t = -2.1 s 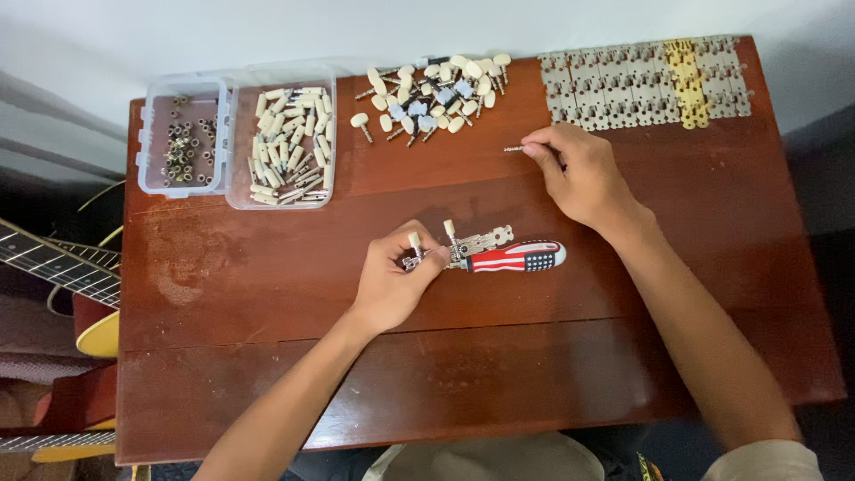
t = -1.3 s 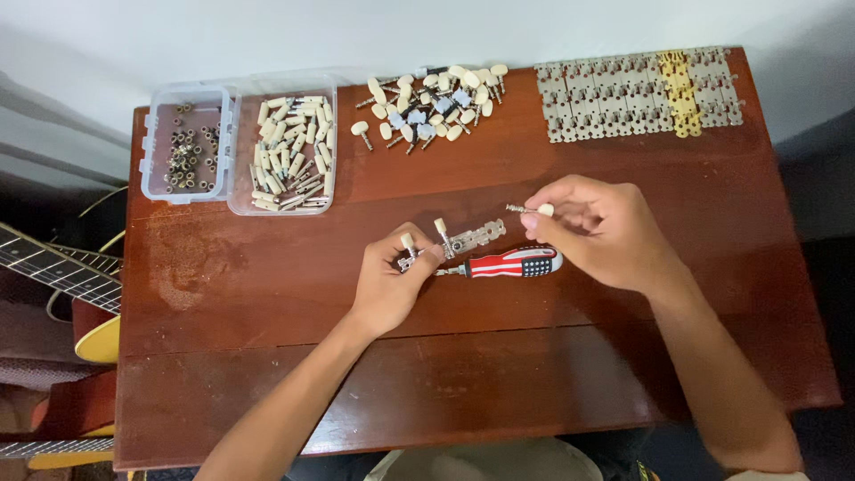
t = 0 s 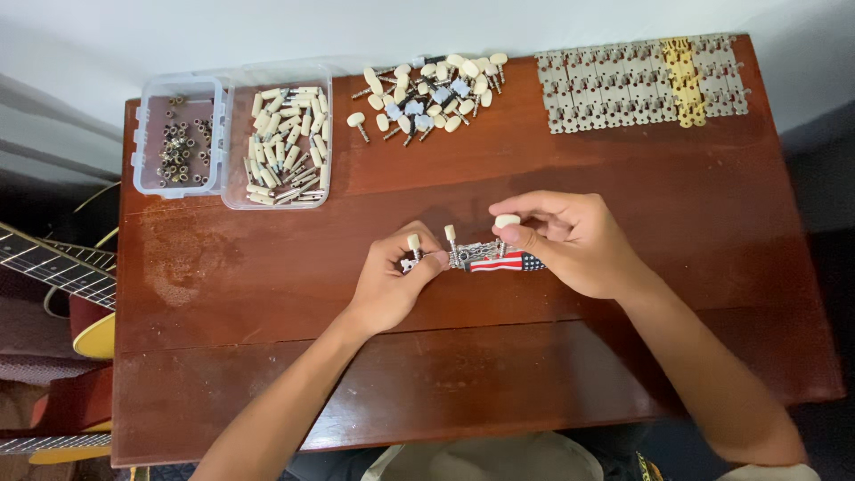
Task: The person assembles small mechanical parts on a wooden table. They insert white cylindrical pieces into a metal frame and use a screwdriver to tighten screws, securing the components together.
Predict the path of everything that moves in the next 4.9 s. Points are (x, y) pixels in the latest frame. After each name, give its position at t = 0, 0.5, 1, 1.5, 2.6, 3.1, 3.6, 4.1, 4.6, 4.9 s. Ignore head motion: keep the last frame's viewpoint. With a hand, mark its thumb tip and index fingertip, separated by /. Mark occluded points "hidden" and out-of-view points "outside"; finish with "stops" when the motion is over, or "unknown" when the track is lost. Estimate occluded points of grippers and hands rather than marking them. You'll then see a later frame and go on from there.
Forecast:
metal tuner plate with pegs: (457, 257) (459, 261) (462, 265) (458, 259) (457, 261) (457, 250) (460, 238) (473, 252) (471, 247) (469, 247)
tuning key with cream oval knob: (505, 231) (499, 238) (496, 242) (492, 236) (492, 239) (485, 221) (475, 204) (464, 219) (459, 218) (455, 220)
left hand: (444, 255)/(442, 268) (446, 259)/(439, 274) (450, 261)/(443, 276) (445, 257)/(440, 274) (443, 256)/(444, 272) (442, 250)/(444, 264) (446, 248)/(450, 260) (474, 274)/(474, 278) (470, 269)/(471, 277) (469, 265)/(466, 285)
right hand: (507, 232)/(497, 209) (501, 240)/(491, 224) (494, 243)/(487, 228) (506, 252)/(486, 212) (504, 263)/(491, 229) (504, 248)/(513, 235) (490, 240)/(496, 214) (491, 238)/(491, 218) (483, 241)/(484, 215) (481, 238)/(479, 215)

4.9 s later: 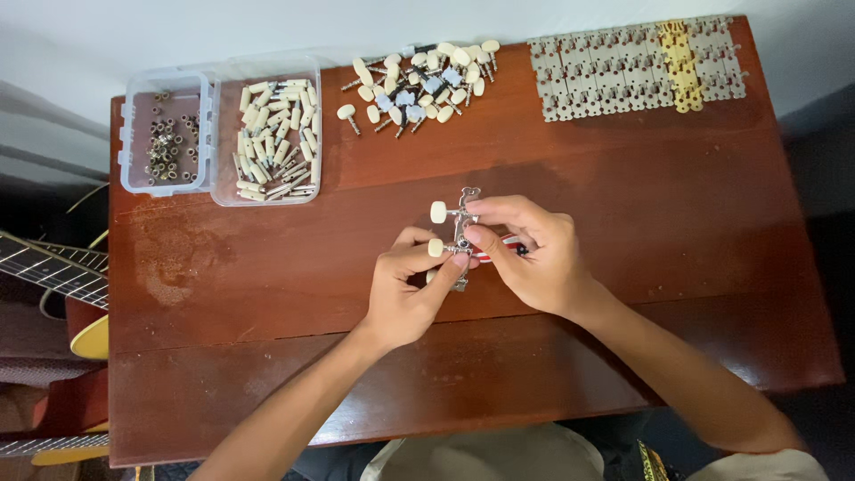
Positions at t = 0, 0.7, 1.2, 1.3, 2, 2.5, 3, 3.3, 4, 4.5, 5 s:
metal tuner plate with pegs: (462, 239) (465, 236) (471, 242) (471, 242) (471, 241) (470, 241) (469, 242) (469, 244) (469, 244) (465, 245) (437, 227)
tuning key with cream oval knob: (448, 212) (447, 204) (455, 217) (456, 218) (454, 214) (456, 211) (458, 211) (459, 214) (463, 213) (466, 210) (437, 190)
left hand: (463, 257)/(460, 278) (453, 262)/(458, 280) (462, 262)/(459, 287) (462, 262)/(459, 289) (459, 265)/(462, 281) (459, 264)/(465, 272) (457, 261)/(463, 277) (457, 263)/(462, 280) (455, 259)/(460, 275) (453, 259)/(455, 267) (428, 245)/(431, 253)
right hand: (474, 231)/(472, 207) (468, 258)/(466, 197) (474, 258)/(476, 214) (473, 259)/(477, 218) (471, 259)/(475, 214) (468, 253)/(479, 214) (468, 261)/(475, 217) (472, 257)/(478, 216) (466, 257)/(478, 218) (466, 267)/(480, 222) (501, 189)/(502, 164)

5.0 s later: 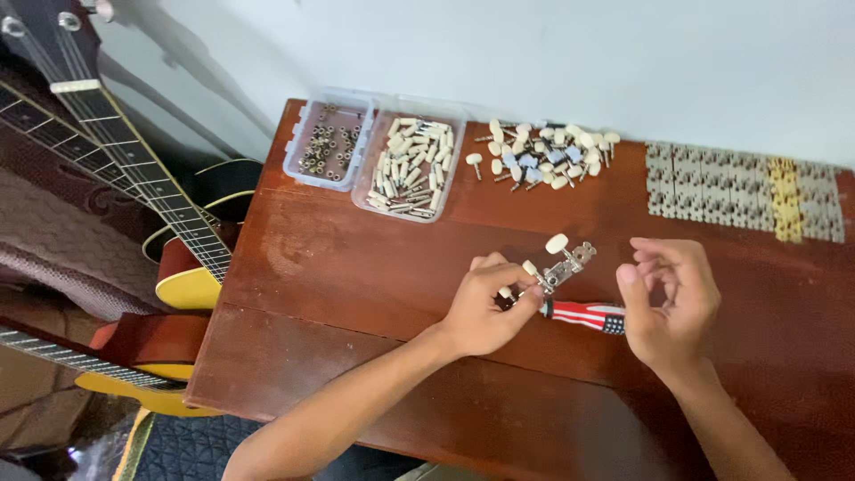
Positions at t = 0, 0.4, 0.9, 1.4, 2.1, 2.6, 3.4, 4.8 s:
metal tuner plate with pegs: (550, 279) (543, 280) (537, 281) (538, 281) (540, 281) (553, 287) (562, 305) (562, 311)
tuning key with cream oval knob: (561, 249) (552, 250) hidden hidden (556, 251) (568, 258) (575, 283) (582, 295)
white cylindrical roller post: hidden hidden hidden hidden (410, 163) (632, 224) (601, 290) (601, 295)
left hand: (538, 292)/(537, 300) (538, 292)/(534, 290) (537, 293)/(535, 293) (533, 292)/(532, 294) (534, 293)/(532, 294) (543, 297)/(538, 300) (558, 310)/(540, 321) (567, 317)/(547, 323)
right hand: (625, 266)/(633, 245) (459, 183)/(455, 176) (427, 175)/(425, 177) (426, 173)/(424, 175) (418, 163)/(429, 165) (628, 227)/(624, 215) (603, 300)/(604, 289) (604, 313)/(600, 297)

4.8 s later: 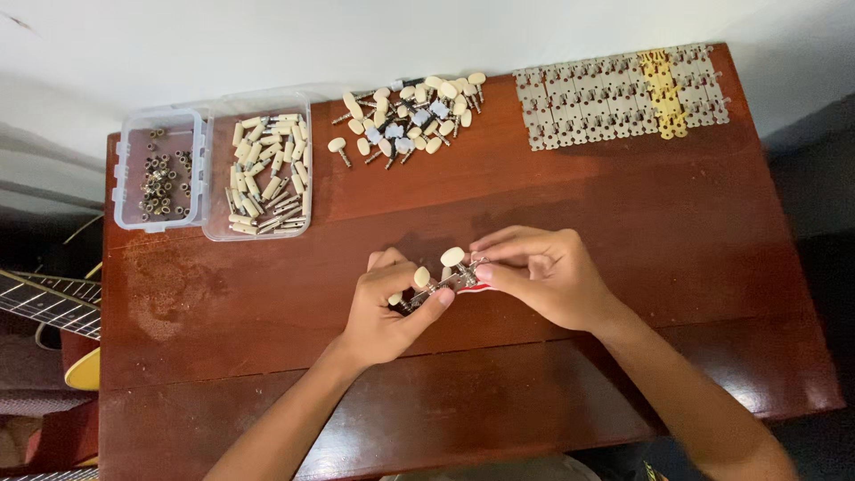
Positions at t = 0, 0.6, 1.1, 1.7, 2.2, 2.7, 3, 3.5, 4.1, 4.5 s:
metal tuner plate with pegs: (441, 287) (441, 291) (439, 295) (438, 296) (437, 299) (437, 304) (438, 304) (438, 304) (436, 300) (435, 298)
tuning key with cream oval knob: (457, 263) (456, 269) (446, 274) (443, 271) (444, 273) (445, 276) (446, 276) (444, 276) (441, 275) (438, 271)
left hand: (448, 292)/(432, 305) (450, 291)/(436, 292) (452, 299)/(464, 262) (444, 294)/(450, 270) (440, 297)/(452, 273) (444, 303)/(450, 279) (446, 302)/(451, 288) stops
right hand: (481, 276)/(475, 259) (483, 278)/(477, 261) (474, 279)/(469, 261) (472, 278)/(466, 265) (471, 274)/(459, 272) (472, 279)/(460, 272) (471, 277)/(459, 270) (471, 279)/(459, 270) (473, 273)/(459, 261) (497, 248)/(489, 241)

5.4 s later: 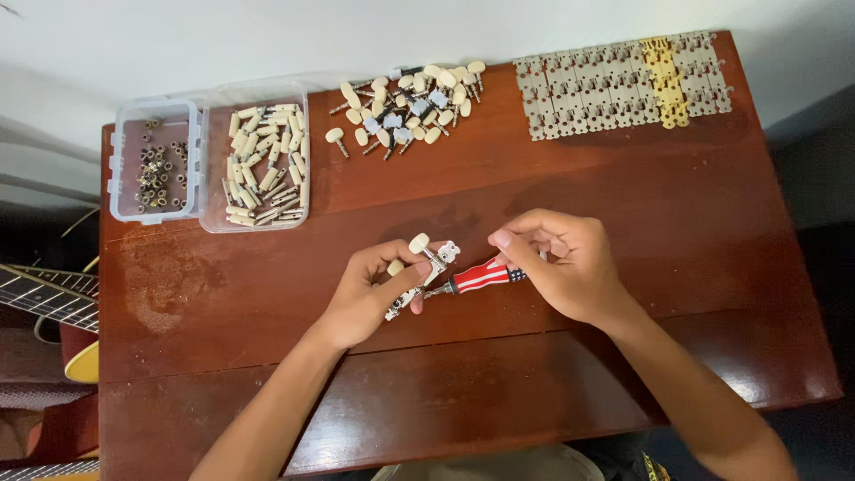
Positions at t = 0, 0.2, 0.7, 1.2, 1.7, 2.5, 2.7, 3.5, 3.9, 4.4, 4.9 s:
metal tuner plate with pegs: (422, 279) (422, 280) (420, 279) (428, 279) (435, 284) (414, 277) (411, 280) (428, 273) (430, 279) (443, 287) (443, 280)
tuning key with cream oval knob: (425, 249) (424, 249) (422, 248) (428, 251) (436, 256) hidden hidden (416, 253) (430, 256) (446, 262) (444, 258)
small metal gear: hidden hidden hidden hidden hidden hidden hidden (117, 178) (216, 158) (488, 242) (486, 251)
left hand: (428, 267)/(434, 271) (429, 266)/(435, 270) (427, 266)/(431, 270) (429, 266)/(430, 277) (431, 276)/(439, 279) (424, 270)/(430, 274) (419, 273)/(427, 272) (419, 277)/(425, 280) (426, 280)/(431, 286) (443, 280)/(450, 282) (445, 273)/(451, 274)
right hand: (500, 239)/(495, 243) (498, 240)/(492, 244) (495, 242)/(490, 248) (508, 238)/(501, 243) (395, 198)/(384, 171) (177, 167)/(193, 182) (181, 163)/(190, 180) (116, 172)/(133, 181) (206, 154)/(225, 160) (495, 243)/(482, 230) (499, 255)/(483, 249)

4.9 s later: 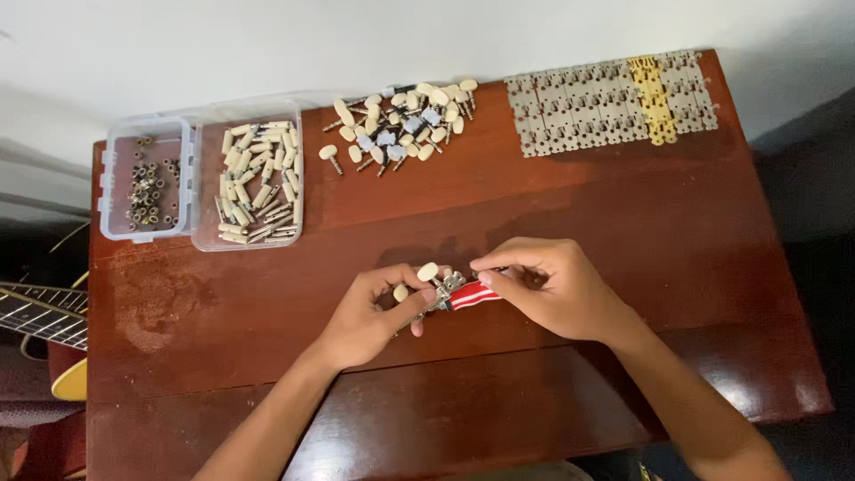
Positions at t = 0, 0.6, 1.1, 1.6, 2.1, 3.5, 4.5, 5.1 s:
small metal gear: (476, 271) (462, 285) (455, 287) (455, 290) stops
right hand: (488, 276)/(473, 269) (471, 281)/(460, 278) (468, 284)/(455, 283) (463, 286)/(457, 286) (466, 281)/(458, 280) (466, 287)/(454, 282) (470, 281)/(459, 286) (468, 283)/(458, 288)

